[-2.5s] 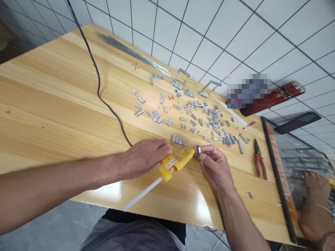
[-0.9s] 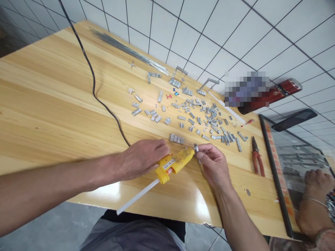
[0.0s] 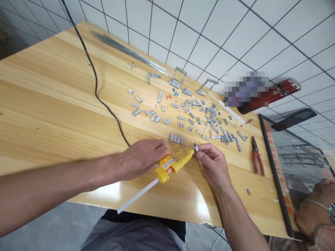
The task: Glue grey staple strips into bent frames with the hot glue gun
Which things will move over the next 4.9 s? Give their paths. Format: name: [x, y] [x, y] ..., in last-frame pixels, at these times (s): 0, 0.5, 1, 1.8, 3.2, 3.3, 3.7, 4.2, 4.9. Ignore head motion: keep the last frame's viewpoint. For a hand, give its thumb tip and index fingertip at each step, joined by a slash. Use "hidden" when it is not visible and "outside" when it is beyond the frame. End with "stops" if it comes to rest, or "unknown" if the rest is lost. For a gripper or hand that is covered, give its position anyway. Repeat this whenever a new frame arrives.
yellow hot glue gun: [174, 162] [173, 160] [151, 110] [112, 101] stops
long grey staple strip: [197, 151] [199, 151] [198, 151] [202, 150] [207, 147] [206, 147] [200, 152] [194, 153] [193, 153]
short grey staple strip: hidden hidden [190, 151] [190, 151] [181, 162] [184, 159] [188, 146] [186, 148] [186, 149]
left hand: [162, 159]/[162, 157] [164, 156]/[162, 156] [144, 118]/[143, 110] [99, 106]/[94, 86] [179, 159]/[178, 159] [184, 160]/[182, 158] [186, 150]/[184, 145] [183, 151]/[180, 145] [181, 152]/[180, 147]
right hand: [197, 153]/[198, 149] [200, 152]/[199, 149] [198, 154]/[198, 149] [202, 150]/[199, 144] [207, 147]/[205, 141] [207, 148]/[204, 141] [199, 154]/[198, 149] [193, 155]/[192, 152] [193, 155]/[192, 151]

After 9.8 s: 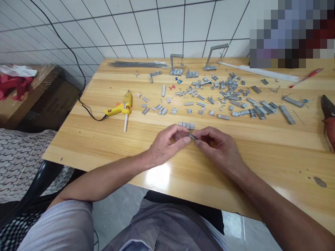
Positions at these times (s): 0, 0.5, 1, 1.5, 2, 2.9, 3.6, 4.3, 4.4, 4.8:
long grey staple strip: [195, 138] [191, 144] [194, 146] stops
short grey staple strip: [190, 136] [183, 150] [183, 150] [183, 150] [183, 151] [183, 150] [183, 149] [182, 150] stops
left hand: [191, 139]/[188, 134] [184, 133]/[184, 130] [179, 160]/[183, 143] [180, 160]/[188, 144] [180, 158]/[188, 144] [179, 158]/[186, 142] [178, 158]/[186, 141] [179, 158]/[185, 142] stops
right hand: [196, 140]/[192, 138] [196, 144]/[189, 145] [198, 147]/[192, 142] [197, 146]/[191, 144] [199, 143]/[195, 138] [198, 146]/[194, 143] [209, 133]/[207, 132] [197, 147]/[195, 142] [197, 147]/[194, 143] [195, 147]/[192, 142]

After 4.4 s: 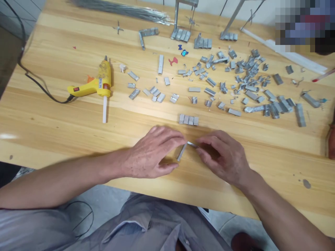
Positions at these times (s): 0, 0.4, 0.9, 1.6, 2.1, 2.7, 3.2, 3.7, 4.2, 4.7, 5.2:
left hand: [177, 160]/[187, 144] [177, 159]/[189, 146] [176, 158]/[187, 145] [178, 154]/[187, 144] [177, 152]/[187, 145] [177, 150]/[188, 145] [178, 148]/[188, 144] [177, 150]/[189, 147] [178, 159]/[185, 143] stops
right hand: [199, 149]/[197, 144] [198, 148]/[194, 143] [196, 148]/[191, 141] [198, 147]/[191, 143] [198, 147]/[192, 143] [198, 147]/[192, 143] [198, 146]/[192, 143] [198, 146]/[191, 143] [195, 147]/[193, 141] [196, 146]/[190, 142] [212, 145]/[207, 139]

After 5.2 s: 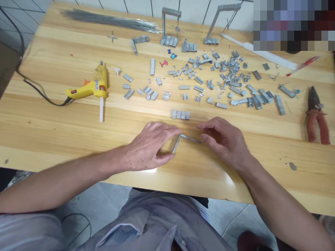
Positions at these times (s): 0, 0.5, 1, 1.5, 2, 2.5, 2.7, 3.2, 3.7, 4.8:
right hand: [203, 135]/[198, 130] [195, 141]/[191, 137] [192, 140]/[188, 137] [192, 139]/[187, 137] [192, 139]/[188, 137] [189, 140]/[182, 134] [192, 140]/[189, 137] [203, 129]/[204, 132] [189, 139]/[187, 137] [189, 138]/[186, 137]

